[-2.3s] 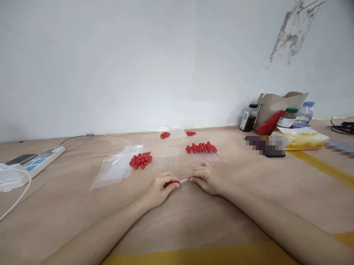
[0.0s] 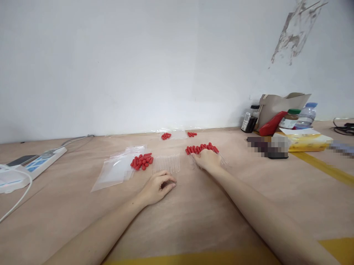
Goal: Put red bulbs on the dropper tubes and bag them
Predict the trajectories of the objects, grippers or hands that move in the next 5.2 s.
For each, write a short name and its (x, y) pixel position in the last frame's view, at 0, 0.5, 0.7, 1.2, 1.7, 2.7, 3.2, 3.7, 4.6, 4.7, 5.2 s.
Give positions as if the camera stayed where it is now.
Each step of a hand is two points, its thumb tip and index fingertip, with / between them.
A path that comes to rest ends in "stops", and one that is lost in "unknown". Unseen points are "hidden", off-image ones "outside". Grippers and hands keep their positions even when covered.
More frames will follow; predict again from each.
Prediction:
red rubber bulb: hidden hidden hidden (146, 158) (177, 179) (177, 178) (178, 185) (178, 187) (203, 148) (201, 149) (196, 150)
clear dropper tube: hidden hidden hidden (186, 153) (198, 165) (189, 178) (189, 182) (188, 186) (207, 157) (205, 158) hidden
left hand: (174, 184)/(178, 184) (170, 177)/(166, 178) (152, 159)/(148, 161) (150, 157)/(147, 158) (174, 183)/(177, 181) (180, 179)/(182, 179) (183, 185)/(184, 187) (185, 189)/(186, 189) (176, 183)/(171, 187) (176, 185)/(173, 186) (177, 185)/(176, 188)
right hand: (193, 153)/(200, 158) (180, 161)/(182, 158) (180, 161)/(180, 158) (187, 158)/(185, 158) (201, 168)/(197, 169) (194, 180)/(188, 178) (194, 180)/(187, 180) (191, 186)/(190, 190) (203, 152)/(202, 151) (202, 152)/(202, 152) (196, 155)/(197, 157)

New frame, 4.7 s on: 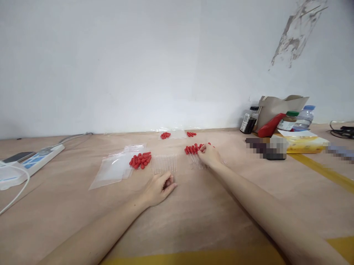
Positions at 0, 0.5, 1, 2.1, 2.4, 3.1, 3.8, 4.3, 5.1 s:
red rubber bulb: hidden hidden (143, 157) (173, 177) (174, 180) (174, 176) (175, 182) (174, 185) (199, 150)
clear dropper tube: hidden hidden (176, 160) (187, 152) (196, 168) (186, 176) (185, 181) (184, 183) (203, 159)
left hand: (175, 184)/(172, 185) (175, 184)/(174, 187) (150, 157)/(147, 159) (169, 177)/(168, 177) (176, 180)/(174, 182) (176, 178)/(177, 177) (179, 183)/(180, 187) (180, 187)/(180, 189) (173, 181)/(175, 179)
right hand: (201, 152)/(201, 152) (194, 155)/(196, 157) (176, 163)/(177, 157) (189, 158)/(186, 158) (198, 168)/(194, 170) (192, 178)/(189, 181) (192, 182)/(188, 183) (190, 185)/(188, 188) (204, 160)/(202, 156)

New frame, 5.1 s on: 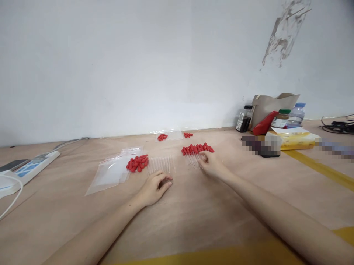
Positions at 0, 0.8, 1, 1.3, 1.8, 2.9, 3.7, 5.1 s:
red rubber bulb: (195, 150) (179, 151) stops
clear dropper tube: (200, 160) (182, 161) hidden hidden hidden hidden hidden hidden
red rubber bulb: hidden hidden hidden hidden (131, 158) (171, 174) (171, 185) (184, 151)
clear dropper tube: hidden hidden hidden (171, 163) (193, 158) (182, 173) (182, 182) (188, 161)
left hand: (170, 182)/(173, 181) (170, 184)/(173, 182) (170, 183)/(172, 182) (166, 177)/(168, 176) (138, 157)/(136, 158) (172, 177)/(174, 175) (176, 186)/(179, 188) (175, 186)/(174, 190)
right hand: (200, 160)/(199, 156) (180, 158)/(181, 158) (175, 160)/(178, 161) (175, 162)/(176, 163) (198, 161)/(194, 157) (189, 174)/(185, 175) (191, 181)/(185, 183) (187, 154)/(190, 161)

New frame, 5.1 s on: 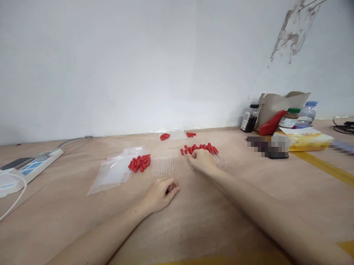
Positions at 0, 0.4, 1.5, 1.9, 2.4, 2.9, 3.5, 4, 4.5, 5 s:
red rubber bulb: hidden hidden hidden hidden (153, 157) (159, 156) (167, 169) (171, 182) (173, 187) (173, 190)
clear dropper tube: hidden hidden (176, 164) (180, 162) (184, 154) (198, 167) (197, 167) (183, 181) (184, 185) (183, 188)
stack of clear zip bags: (113, 172) (113, 172) (120, 172) (130, 173) (117, 177) stops
pile of red rubber bulbs: (139, 163) (139, 163) (152, 159) (163, 159) (152, 165) stops
left hand: (178, 188)/(177, 191) (178, 188)/(177, 190) (157, 159)/(157, 155) (166, 158)/(165, 156) (158, 157)/(159, 156) (161, 160)/(164, 158) (169, 170)/(171, 165) (175, 184)/(177, 182) (177, 188)/(179, 188) (178, 190)/(181, 191)
right hand: (190, 154)/(193, 161) (186, 155)/(190, 157) (176, 164)/(176, 161) (181, 162)/(182, 159) (186, 158)/(185, 162) (200, 172)/(196, 166) (200, 169)/(197, 171) (190, 184)/(186, 185) (190, 184)/(187, 187) (187, 187)/(187, 192)

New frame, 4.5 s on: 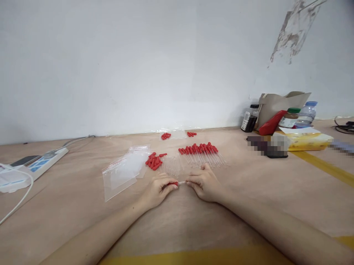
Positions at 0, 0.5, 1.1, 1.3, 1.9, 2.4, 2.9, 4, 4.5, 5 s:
red rubber bulb: (173, 184) (173, 187) (191, 152) (194, 148) hidden hidden hidden hidden hidden hidden
clear dropper tube: (184, 183) (183, 185) (197, 160) (198, 157) hidden hidden hidden hidden hidden hidden
red rubber bulb: (163, 155) (163, 155) (163, 155) (163, 155) (163, 155) (162, 154) (163, 153) (170, 179) (169, 176) (172, 181)
clear dropper tube: hidden hidden hidden hidden hidden (180, 160) (191, 155) (184, 179) (187, 177) (182, 180)
left hand: (177, 185)/(179, 185) (178, 187)/(181, 188) (166, 178)/(167, 169) (167, 179)/(169, 173) (160, 163)/(156, 168) (163, 153)/(161, 153) (162, 154)/(162, 153) (176, 182)/(177, 179) (172, 177)/(172, 179) (176, 182)/(176, 185)
right hand: (190, 182)/(186, 185) (187, 185)/(187, 189) (198, 162)/(200, 168) (197, 152)/(200, 158) (186, 157)/(189, 161) (182, 160)/(183, 155) (196, 160)/(193, 159) (192, 179)/(189, 181) (190, 180)/(187, 179) (189, 181)/(183, 182)

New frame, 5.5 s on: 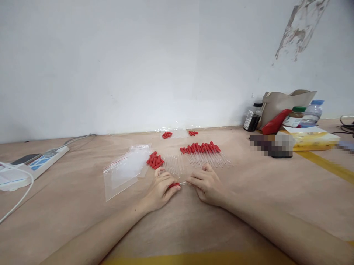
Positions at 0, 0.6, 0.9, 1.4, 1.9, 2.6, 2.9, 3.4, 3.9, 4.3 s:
red rubber bulb: (174, 185) (175, 182) (186, 152) (187, 150) hidden hidden hidden hidden hidden hidden
clear dropper tube: (185, 183) (183, 183) (193, 161) (191, 159) hidden hidden hidden hidden hidden hidden
red rubber bulb: hidden hidden hidden hidden (153, 161) (159, 159) (174, 187) (174, 180) (173, 178) (174, 183)
clear dropper tube: hidden hidden hidden hidden (179, 164) (182, 151) (196, 161) (186, 175) (185, 178) (185, 181)
left hand: (180, 186)/(179, 188) (177, 182)/(180, 180) (163, 173)/(166, 171) (165, 176)/(158, 169) (159, 163)/(154, 161) (162, 160)/(159, 162) (173, 188)/(172, 188) (175, 181)/(179, 181) (175, 180)/(178, 178) (177, 184)/(179, 184)
right hand: (194, 182)/(187, 184) (187, 185)/(188, 187) (193, 163)/(194, 168) (188, 153)/(192, 157) (179, 160)/(184, 162) (184, 154)/(185, 158) (199, 163)/(194, 163) (195, 176)/(193, 179) (194, 179)/(193, 182) (194, 179)/(193, 183)

